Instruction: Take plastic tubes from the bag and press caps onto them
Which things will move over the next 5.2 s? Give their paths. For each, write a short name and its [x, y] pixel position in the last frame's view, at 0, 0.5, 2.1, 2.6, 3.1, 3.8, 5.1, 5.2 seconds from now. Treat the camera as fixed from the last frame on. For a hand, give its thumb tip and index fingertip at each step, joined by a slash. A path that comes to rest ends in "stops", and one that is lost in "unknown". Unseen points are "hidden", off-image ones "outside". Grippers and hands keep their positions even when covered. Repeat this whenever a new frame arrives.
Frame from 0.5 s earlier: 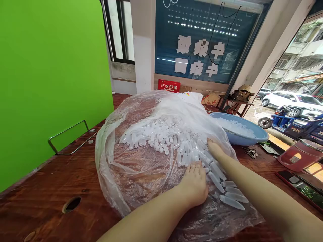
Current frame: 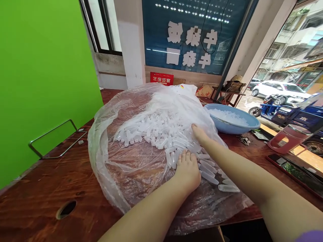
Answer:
large clear plastic bag of tubes: [161, 155] [159, 151] [161, 149] [162, 147] [173, 152] [176, 143] stops
clear plastic tube: hidden hidden hidden hidden hidden [173, 163] [180, 188] [181, 189]
left hand: [197, 171]/[193, 155] [189, 153]/[182, 143] [191, 150]/[178, 143] [188, 147]/[177, 139] [183, 144]/[171, 133] [171, 175]/[171, 171] [174, 197]/[177, 183] [175, 198]/[179, 184]

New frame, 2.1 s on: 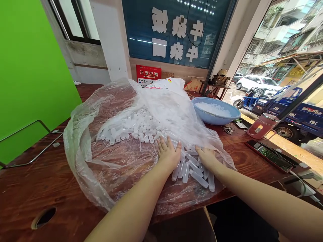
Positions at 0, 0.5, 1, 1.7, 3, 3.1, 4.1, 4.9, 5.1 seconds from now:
large clear plastic bag of tubes: [149, 145] [150, 143] [162, 147] [164, 134] stops
clear plastic tube: hidden hidden hidden [161, 156] [167, 179] [168, 180] [177, 193] [171, 210] [163, 199]
left hand: [179, 143]/[167, 137] [176, 140]/[165, 134] [169, 137]/[158, 128] [159, 168]/[160, 165] [161, 188]/[164, 174] [162, 189]/[166, 175] [167, 201]/[174, 191] [179, 216]/[181, 221] [171, 198]/[174, 203]
right hand: [194, 148]/[196, 148] [192, 159]/[194, 145] [169, 173]/[168, 151] [172, 147]/[170, 135] [179, 179]/[170, 167] [181, 179]/[172, 170] [181, 181]/[180, 195] [174, 221]/[179, 204] [163, 190]/[169, 199]

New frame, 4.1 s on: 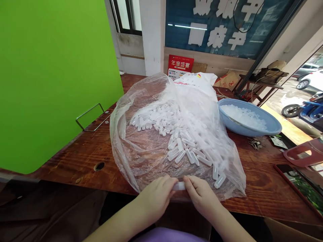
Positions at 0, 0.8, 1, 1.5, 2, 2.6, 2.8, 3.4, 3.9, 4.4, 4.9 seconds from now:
clear plastic tube: [178, 186] [171, 197] [167, 185] [172, 168] [185, 163] [176, 189] [177, 196] [171, 191] [171, 197] [170, 191] [178, 155]
clear plastic tube: hidden hidden hidden hidden hidden [185, 183] [185, 184] [179, 180] [181, 186] [175, 179] [177, 170]
left hand: [170, 189]/[177, 183] [176, 203]/[176, 207] [173, 188]/[175, 192] [167, 168]/[170, 167] [180, 158]/[180, 158] [175, 188]/[186, 180] [175, 188]/[185, 179] [168, 185]/[178, 176] [172, 192]/[180, 185] [164, 187]/[174, 182] [171, 154]/[172, 155]
right hand: [183, 179]/[181, 189] [170, 205]/[178, 195] [167, 180]/[171, 187] [161, 135]/[162, 131] [178, 138]/[175, 135] [191, 187]/[185, 182] [187, 177]/[193, 193] [183, 183]/[179, 177] [185, 190]/[184, 193] [177, 173]/[180, 188] [160, 136]/[160, 133]

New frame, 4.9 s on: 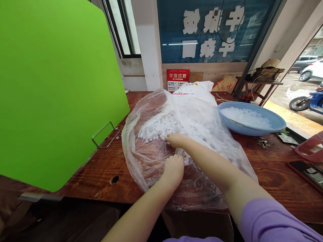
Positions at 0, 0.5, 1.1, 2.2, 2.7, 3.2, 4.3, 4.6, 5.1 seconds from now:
clear plastic tube: [186, 162] [187, 174] [182, 202] [186, 174] [183, 178] [174, 193] [160, 182] [163, 179] [166, 180]
clear plastic tube: [186, 176] [187, 169] [188, 195] [191, 170] [187, 174] [178, 188] [166, 176] [169, 175] [173, 175]
clear plastic tube: hidden hidden [190, 184] hidden hidden [173, 186] [172, 177] [175, 178] [177, 179]
clear plastic tube: hidden hidden hidden hidden hidden [178, 176] [179, 178] [181, 182] [182, 183]
left hand: [179, 161]/[180, 162] [180, 170]/[181, 170] [180, 190]/[188, 178] [183, 168]/[184, 168] [179, 171]/[180, 171] [173, 184]/[175, 175] [178, 186]/[175, 183] [180, 191]/[181, 185] [182, 189]/[178, 186]
right hand: [167, 145]/[166, 142] [177, 148]/[173, 145] [193, 185]/[190, 188] [191, 150]/[193, 159] unknown

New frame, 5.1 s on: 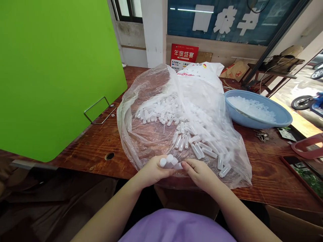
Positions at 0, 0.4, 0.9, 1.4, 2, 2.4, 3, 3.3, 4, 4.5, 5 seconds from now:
clear plastic tube: [163, 163] [168, 176] [162, 200] hidden hidden hidden hidden hidden hidden hidden hidden
clear plastic tube: [170, 159] [173, 171] [168, 197] hidden hidden hidden hidden hidden hidden hidden hidden
clear plastic tube: [174, 162] [177, 170] [170, 206] hidden hidden hidden hidden hidden hidden hidden hidden
clear plastic tube: [178, 167] [180, 175] [174, 215] hidden hidden hidden hidden hidden hidden hidden hidden
clear plastic tube: hidden hidden hidden hidden [168, 157] [155, 154] [163, 160] [164, 169] [169, 166] [169, 151] [169, 140]
left hand: [178, 172]/[174, 169] [176, 175]/[176, 178] [171, 224]/[169, 218] [191, 192]/[191, 200] [168, 160]/[171, 153] [161, 153]/[161, 155] [161, 165]/[166, 164] [164, 172]/[164, 176] [167, 169]/[166, 172] [170, 135]/[170, 134] [165, 136]/[166, 135]
right hand: [182, 166]/[182, 170] [181, 170]/[180, 171] [189, 152]/[182, 151] [185, 149]/[180, 150] [168, 153]/[166, 150] [160, 124]/[162, 121] [171, 162]/[161, 155] [173, 172]/[163, 170] [169, 168]/[170, 167] [175, 120]/[176, 123] [169, 122]/[170, 120]

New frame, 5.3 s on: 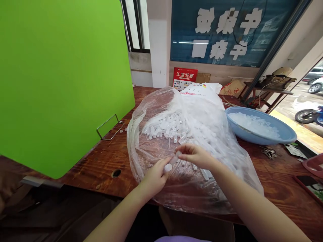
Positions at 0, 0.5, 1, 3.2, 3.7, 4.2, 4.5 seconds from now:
clear plastic tube: [168, 168] [165, 177] [169, 184] [179, 153] [176, 152] [174, 153] [174, 154]
clear plastic tube: [174, 159] [180, 179] [182, 181] hidden [178, 147] [180, 153] [181, 155]
clear plastic tube: hidden hidden hidden hidden [174, 140] [188, 155] [189, 162]
left hand: [168, 170]/[174, 157] [180, 183]/[182, 182] [178, 186]/[182, 178] [179, 156]/[178, 156] [178, 154]/[179, 149] [188, 160]/[185, 160] [186, 164]/[186, 167]
right hand: [177, 154]/[174, 150] [184, 179]/[187, 181] [188, 176]/[188, 183] [175, 136]/[177, 135] [179, 135]/[180, 133] [190, 156]/[187, 150] [190, 163]/[189, 161]

